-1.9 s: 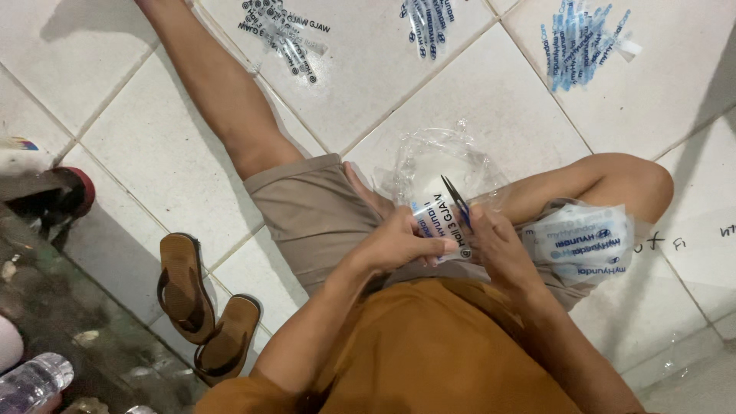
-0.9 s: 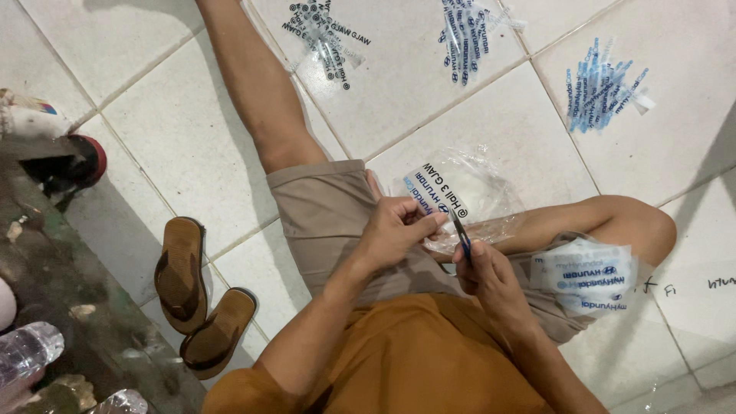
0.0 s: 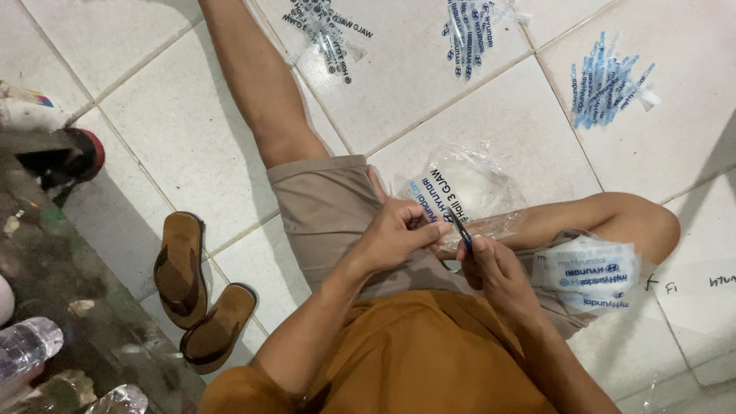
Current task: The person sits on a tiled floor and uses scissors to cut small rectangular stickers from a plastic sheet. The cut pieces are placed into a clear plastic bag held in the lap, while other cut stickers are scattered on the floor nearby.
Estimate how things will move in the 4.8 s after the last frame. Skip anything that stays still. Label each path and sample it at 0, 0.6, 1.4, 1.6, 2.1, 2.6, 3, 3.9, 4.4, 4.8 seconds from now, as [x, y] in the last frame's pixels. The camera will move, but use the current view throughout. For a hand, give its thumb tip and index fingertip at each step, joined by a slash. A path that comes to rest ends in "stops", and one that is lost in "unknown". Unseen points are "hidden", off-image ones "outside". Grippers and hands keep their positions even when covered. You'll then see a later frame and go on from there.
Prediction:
blue-handled thread snips: [463, 233] [441, 210] [364, 116] [336, 70] [337, 37] [442, 125] [457, 168] [462, 181] [464, 182] [469, 179]
clear Hyundai sticker sheet: [437, 201] [421, 201] [349, 116] [333, 77] [306, 46] [371, 88] [433, 122] [436, 138] [449, 157] [461, 164]
left hand: [442, 227]/[439, 232] [439, 233]/[433, 236] [365, 146]/[359, 154] [345, 110]/[340, 115] [325, 73]/[322, 80] [381, 114]/[383, 120] [441, 152]/[439, 159] [443, 179]/[440, 186] [456, 201]/[454, 206] [461, 205]/[456, 201]
right hand: [479, 235]/[454, 257] [456, 214]/[442, 246] [371, 103]/[370, 138] [343, 54]/[342, 91] [326, 54]/[334, 64] [464, 122]/[431, 146] [480, 170]/[445, 192] [481, 183]/[452, 212] [483, 183]/[456, 211] [484, 180]/[472, 213]

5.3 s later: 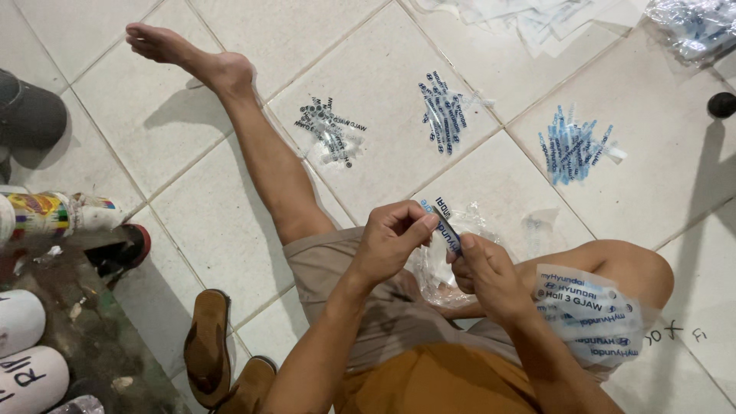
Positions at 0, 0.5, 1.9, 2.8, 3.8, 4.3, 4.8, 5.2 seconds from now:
blue-handled thread snips: [452, 231] [461, 164] [708, 248] [675, 257] [678, 267] [622, 242] [602, 295] [607, 279]
clear Hyundai sticker sheet: [443, 223] [460, 167] hidden hidden hidden hidden hidden hidden
clear Hyundai sticker sheet: hidden hidden [536, 228] [536, 228] [539, 230] [541, 236] [497, 256] [496, 270]
left hand: [437, 218]/[432, 232] [459, 161]/[458, 174] [558, 175]/[537, 173] [538, 225]/[543, 199] [525, 213]/[540, 207] [517, 231]/[515, 222] [448, 238]/[476, 228] [467, 267]/[459, 232]
right hand: [470, 232]/[450, 259] [476, 165]/[461, 194] [711, 252]/[675, 256] [658, 250]/[641, 269] [662, 260]/[645, 272] [579, 244]/[601, 257] [541, 282]/[576, 305] [554, 285]/[582, 296]

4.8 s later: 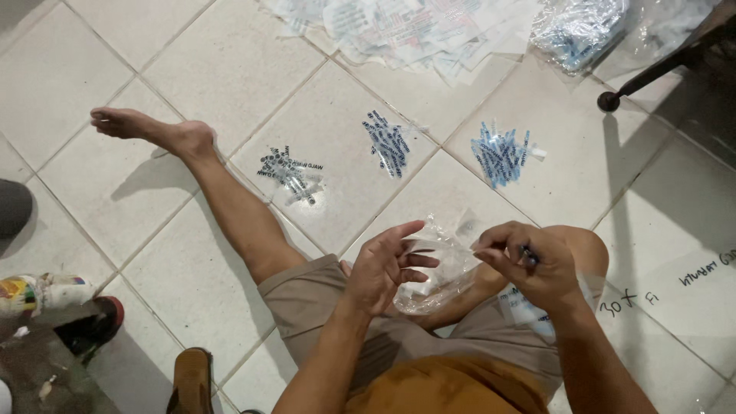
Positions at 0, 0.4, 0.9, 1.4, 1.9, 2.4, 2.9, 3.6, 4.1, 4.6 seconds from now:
blue-handled thread snips: [528, 253] [532, 240] [492, 251] [474, 254] [489, 222] [439, 285] [438, 276] [442, 279] [437, 281] [449, 273]
clear Hyundai sticker sheet: [443, 243] [444, 255] [432, 261] [408, 244] [403, 249] [393, 254] [399, 260] [405, 276] [403, 283] [412, 296]
left hand: [396, 234]/[422, 223] [417, 255]/[404, 226] [439, 279]/[435, 269] [417, 240]/[425, 260] [421, 261]/[423, 277] [412, 259]/[422, 263] [417, 264]/[424, 274] [425, 275]/[425, 286] [418, 291]/[414, 309] [420, 313]/[413, 315]
right hand: [480, 254]/[511, 267] [493, 256]/[517, 261] [454, 257]/[478, 269] [438, 278]/[459, 276] [485, 232]/[470, 232] [450, 280]/[432, 302] [449, 277]/[434, 302] [453, 278]/[439, 303] [448, 282]/[439, 306] [430, 279]/[433, 287]

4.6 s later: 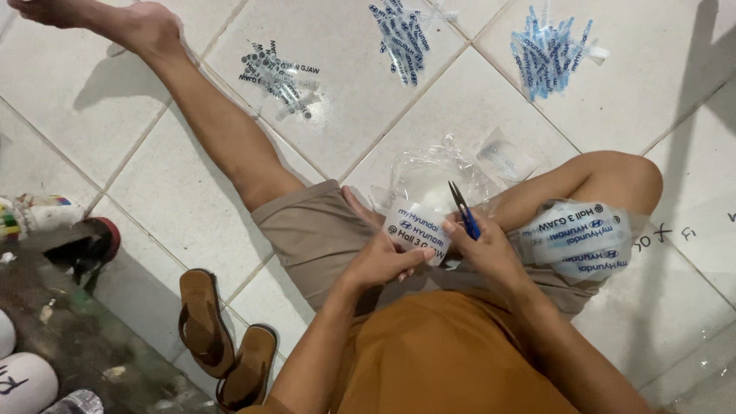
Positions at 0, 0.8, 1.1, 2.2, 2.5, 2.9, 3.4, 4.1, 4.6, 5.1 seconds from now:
blue-handled thread snips: [465, 210] [448, 228] [447, 229] [440, 240] [443, 233] [464, 208] [468, 235] [454, 232] [452, 231] [455, 238]
clear Hyundai sticker sheet: [419, 232] [409, 243] [409, 247] [407, 267] [414, 255] [424, 229] [408, 199] [414, 207] [420, 217] [429, 230]
left hand: [426, 254]/[419, 255] [429, 221]/[425, 241] [434, 230]/[428, 251] [435, 261]/[427, 268] [436, 251]/[426, 258] [435, 226]/[426, 239] [429, 213]/[428, 222] [431, 220]/[433, 228] [439, 231]/[438, 241] [448, 245]/[447, 253]
right hand: [441, 217]/[444, 225] [465, 225]/[448, 255] [462, 226]/[448, 257] [451, 233]/[450, 268] [452, 224]/[455, 256] [450, 217]/[451, 222] [481, 233]/[459, 258] [468, 234]/[452, 259] [467, 235]/[451, 261] [460, 231]/[448, 259]

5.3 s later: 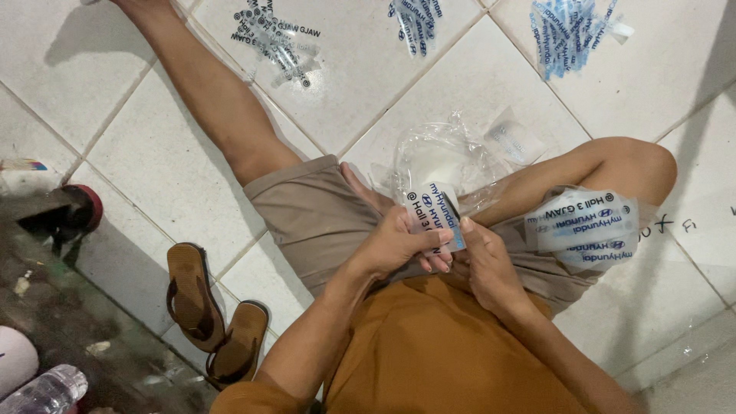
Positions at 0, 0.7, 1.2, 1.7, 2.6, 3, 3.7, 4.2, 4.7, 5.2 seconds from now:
blue-handled thread snips: [459, 223] [459, 195] [485, 191] [474, 210] [466, 223] [464, 226] [453, 224] [452, 226] [455, 225] [462, 204]
clear Hyundai sticker sheet: [434, 217] [439, 239] [432, 199] [421, 198] [421, 196] [422, 201] [429, 218] [437, 231] [436, 226] [428, 213]
left hand: [452, 235]/[449, 243] [450, 260]/[446, 264] [451, 229]/[450, 200] [446, 221]/[446, 210] [435, 219]/[439, 216] [445, 220]/[446, 223] [453, 238]/[451, 237] [455, 249]/[451, 252] [456, 244]/[453, 246] [451, 233]/[449, 234]
right hand: [461, 212]/[447, 240] [444, 197]/[443, 212] [462, 189]/[467, 212] [479, 215]/[457, 232] [481, 223]/[459, 251] [477, 228]/[462, 256] [465, 225]/[452, 258] [460, 217]/[452, 249] [450, 206]/[437, 233] [445, 202]/[444, 225]

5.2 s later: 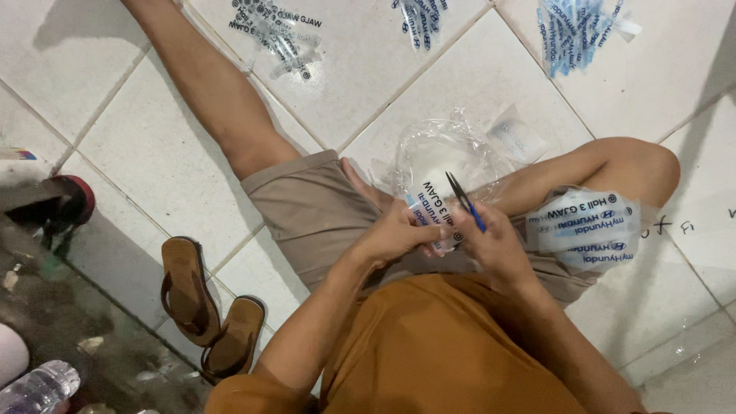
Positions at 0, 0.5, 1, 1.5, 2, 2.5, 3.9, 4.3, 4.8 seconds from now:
blue-handled thread snips: [466, 202] [481, 213] [452, 229] [454, 226] [454, 226] [450, 224] [416, 201] [374, 174] [265, 40]
clear Hyundai sticker sheet: [430, 210] [421, 191] [418, 187] [423, 190] [427, 195] [424, 199] [387, 202] [362, 181] [266, 48]
left hand: [453, 232]/[450, 232] [437, 219]/[426, 228] [431, 214]/[423, 220] [434, 216]/[431, 220] [442, 224]/[435, 229] [439, 232]/[429, 239] [394, 198]/[395, 211] [364, 178]/[365, 191] [271, 49]/[269, 62]
right hand: [449, 200]/[447, 224] [492, 221]/[467, 229] [470, 236]/[447, 255] [469, 231]/[450, 255] [471, 231]/[454, 255] [469, 228]/[451, 255] [431, 204]/[420, 237] [389, 173]/[392, 211] [275, 36]/[279, 74]

